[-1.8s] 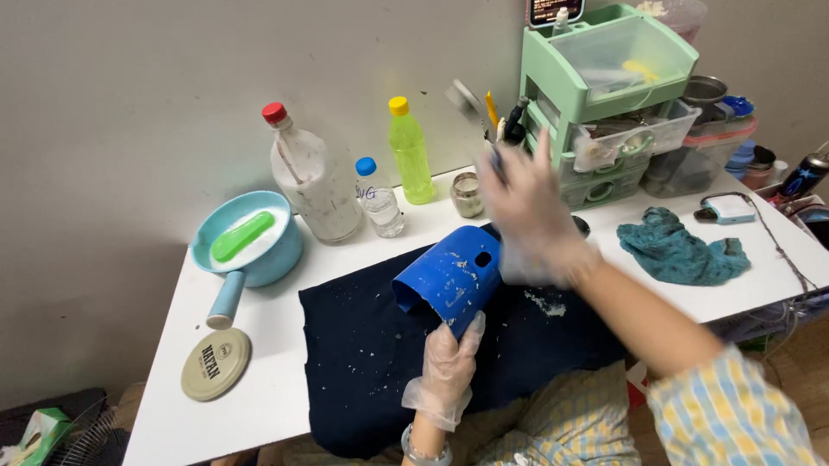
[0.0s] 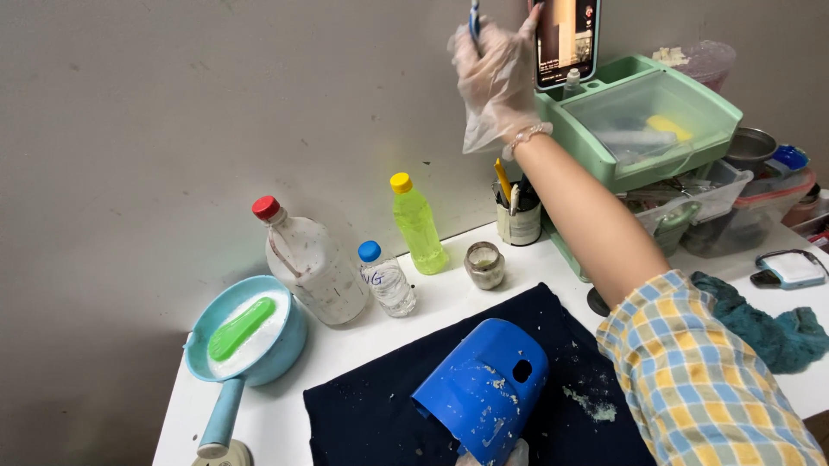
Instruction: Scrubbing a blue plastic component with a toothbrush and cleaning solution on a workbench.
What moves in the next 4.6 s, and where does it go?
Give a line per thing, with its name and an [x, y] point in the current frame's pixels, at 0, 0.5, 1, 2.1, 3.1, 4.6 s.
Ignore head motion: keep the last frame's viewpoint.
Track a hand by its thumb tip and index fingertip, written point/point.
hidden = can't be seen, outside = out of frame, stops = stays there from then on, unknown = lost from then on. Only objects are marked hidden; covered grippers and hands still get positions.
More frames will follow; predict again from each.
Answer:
blue and white toothbrush: [474, 23] [484, 38] [443, 115] [520, 447] [521, 424] [512, 450]
right hand: [467, 24]/[453, 53] [475, 54]/[480, 74] [435, 132]/[416, 160] outside/[518, 441] [536, 464]/[523, 421] outside/[513, 446]

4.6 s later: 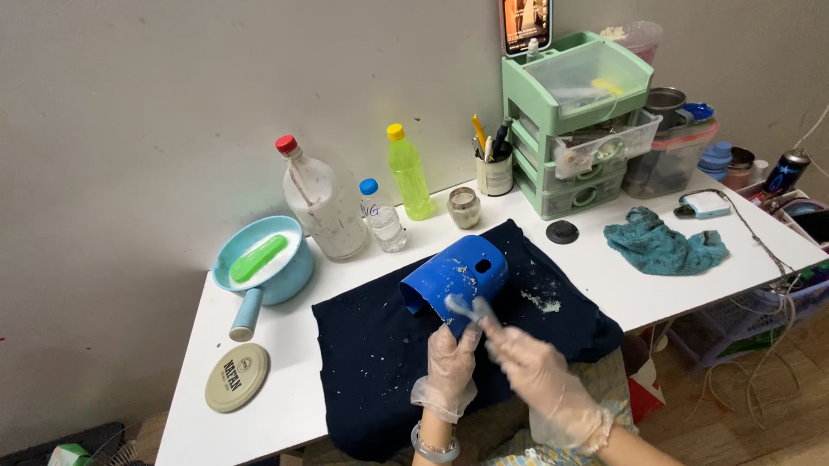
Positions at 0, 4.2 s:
left hand: [477, 321]/[475, 313] [486, 330]/[481, 335]
right hand: [494, 349]/[483, 315] [679, 247]/[663, 259]

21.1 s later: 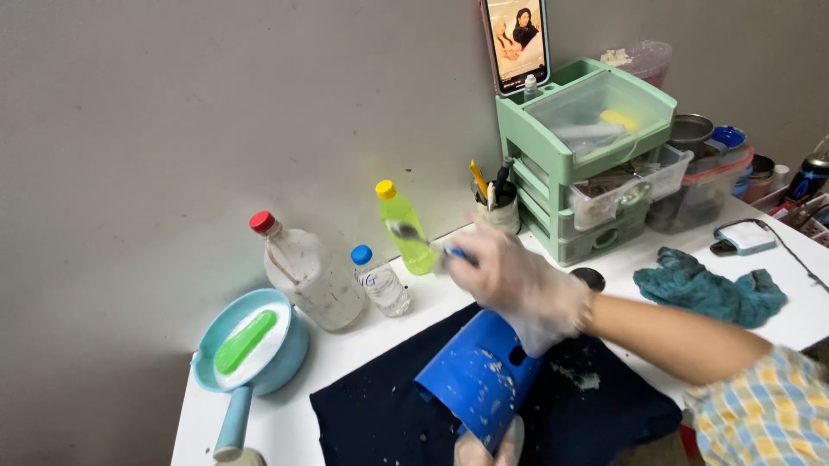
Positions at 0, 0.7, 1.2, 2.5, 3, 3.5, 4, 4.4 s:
blue and white toothbrush: [448, 251] [541, 443] [524, 446] outside [515, 455] [517, 457] [509, 458] [514, 446]
right hand: [443, 254]/[447, 275] outside/[543, 437] outside/[530, 442] outside outside outside outside [522, 465]/outside

